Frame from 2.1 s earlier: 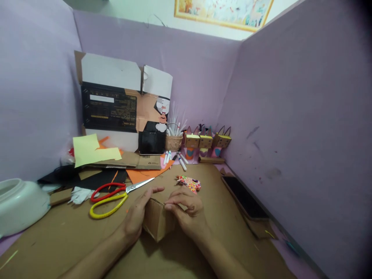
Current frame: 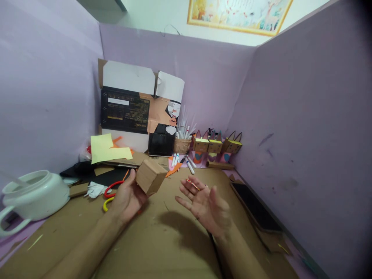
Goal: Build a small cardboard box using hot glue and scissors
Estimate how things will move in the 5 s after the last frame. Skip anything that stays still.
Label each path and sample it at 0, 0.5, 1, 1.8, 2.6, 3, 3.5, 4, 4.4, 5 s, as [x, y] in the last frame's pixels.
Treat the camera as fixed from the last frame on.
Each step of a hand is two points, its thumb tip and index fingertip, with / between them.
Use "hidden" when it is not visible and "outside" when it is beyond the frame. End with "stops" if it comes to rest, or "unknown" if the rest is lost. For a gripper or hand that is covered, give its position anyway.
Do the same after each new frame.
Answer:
small brown cardboard box: [151, 177] [165, 189] [163, 185] [163, 185] [162, 189] [167, 201] [166, 208] [166, 215] [154, 196] [155, 197]
left hand: [135, 171]/[148, 168] [164, 192]/[161, 177] [179, 220]/[187, 227] [170, 204]/[170, 211] [164, 196]/[158, 175] [163, 199]/[164, 179] [169, 209]/[166, 190] [168, 205]/[171, 193] [157, 190]/[156, 182] [158, 192]/[156, 184]
right hand: [211, 185]/[191, 177] [216, 175]/[196, 171] [199, 180]/[181, 182] [183, 195]/[161, 189] [172, 194]/[174, 179] [174, 199]/[177, 179] [172, 205]/[170, 192] [169, 208]/[168, 196] [196, 193]/[202, 197] [192, 192]/[190, 190]

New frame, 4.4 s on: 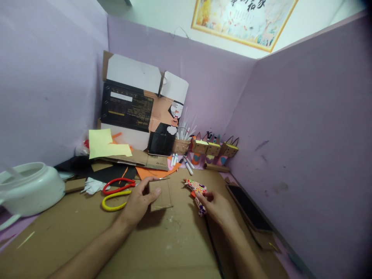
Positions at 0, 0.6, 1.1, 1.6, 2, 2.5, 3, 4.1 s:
small brown cardboard box: [160, 194] [160, 195] [161, 197] [162, 197] [163, 198] [164, 200] stops
colorful patterned hot glue gun: [198, 191] [199, 179] [190, 193] stops
left hand: [161, 188]/[158, 180] [161, 190]/[158, 182] [161, 191]/[157, 181] [162, 192]/[158, 177] [162, 193]/[159, 178] [164, 194]/[162, 178] stops
right hand: [197, 192]/[202, 197] [196, 192]/[192, 189] [188, 207]/[183, 195] [188, 205]/[184, 191] [189, 207]/[183, 196] [186, 208]/[181, 201] stops

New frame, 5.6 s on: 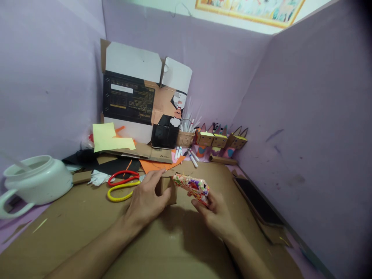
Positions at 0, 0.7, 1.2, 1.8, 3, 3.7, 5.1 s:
small brown cardboard box: [167, 191] [169, 187] [174, 190] [175, 188] [174, 189] [173, 186] [183, 192]
colorful patterned hot glue gun: [194, 187] [201, 178] [199, 177] stops
left hand: [167, 186]/[166, 169] [168, 184]/[166, 169] [171, 197]/[170, 185] [174, 175]/[170, 173] [175, 183]/[173, 176] [171, 179]/[168, 177] [155, 174]/[155, 168]
right hand: [192, 199]/[186, 193] [197, 192]/[195, 181] [200, 181]/[202, 183] [187, 175]/[183, 169] [180, 185]/[176, 171] [180, 187]/[181, 168] [184, 194]/[181, 171]

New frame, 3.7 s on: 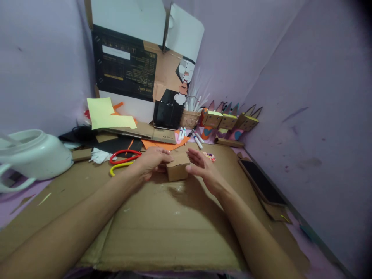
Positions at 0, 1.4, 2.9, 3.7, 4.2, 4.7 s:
small brown cardboard box: [178, 165] [188, 171] [192, 177] [176, 160] [182, 163] [183, 163]
left hand: [176, 159]/[172, 156] [158, 154]/[158, 148] [158, 153]/[161, 149] [181, 168]/[173, 144] [182, 171]/[177, 152] [182, 172]/[177, 153]
right hand: [185, 166]/[186, 148] [189, 174]/[186, 150] [189, 175]/[180, 156] [194, 172]/[189, 143] [184, 172]/[185, 152] [186, 173]/[185, 154]

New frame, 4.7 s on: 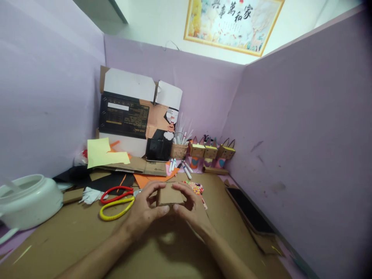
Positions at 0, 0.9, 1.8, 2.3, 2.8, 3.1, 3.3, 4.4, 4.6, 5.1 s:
small brown cardboard box: [171, 198] [172, 196] [157, 182] [154, 180] [156, 180] [156, 180] [156, 180] [157, 181] stops
colorful patterned hot glue gun: [196, 188] [196, 188] [196, 186] [189, 192] [188, 195] stops
left hand: [169, 206]/[166, 187] [169, 205]/[162, 179] [159, 190]/[148, 170] [156, 190]/[146, 167] [157, 190]/[147, 166] [158, 190]/[147, 167] [158, 190]/[146, 167] [158, 191]/[148, 168] stops
right hand: [175, 207]/[173, 188] [175, 207]/[174, 188] [194, 191]/[199, 196] [181, 209]/[179, 198] [180, 211]/[179, 206] [180, 211]/[179, 207] [180, 212]/[179, 207] [181, 212]/[182, 209] [181, 213]/[181, 209] [180, 215]/[181, 212]

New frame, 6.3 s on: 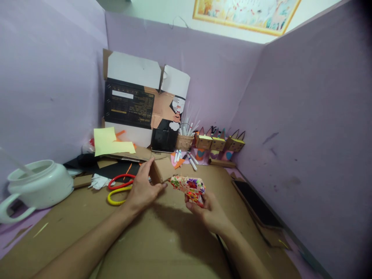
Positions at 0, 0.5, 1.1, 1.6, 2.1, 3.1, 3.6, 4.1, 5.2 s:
small brown cardboard box: [162, 171] [162, 171] [169, 177] [178, 188] [182, 191] [177, 188] [179, 191] stops
colorful patterned hot glue gun: [191, 187] [192, 186] [203, 175] [198, 173] stops
left hand: [164, 181]/[155, 157] [164, 181]/[155, 157] [169, 186]/[160, 163] [177, 199]/[170, 172] [177, 207]/[177, 176] [171, 190]/[173, 174] [176, 190]/[179, 179] stops
right hand: [185, 204]/[188, 202] [186, 202]/[190, 201] [198, 185]/[198, 183] [196, 177]/[201, 179] unknown

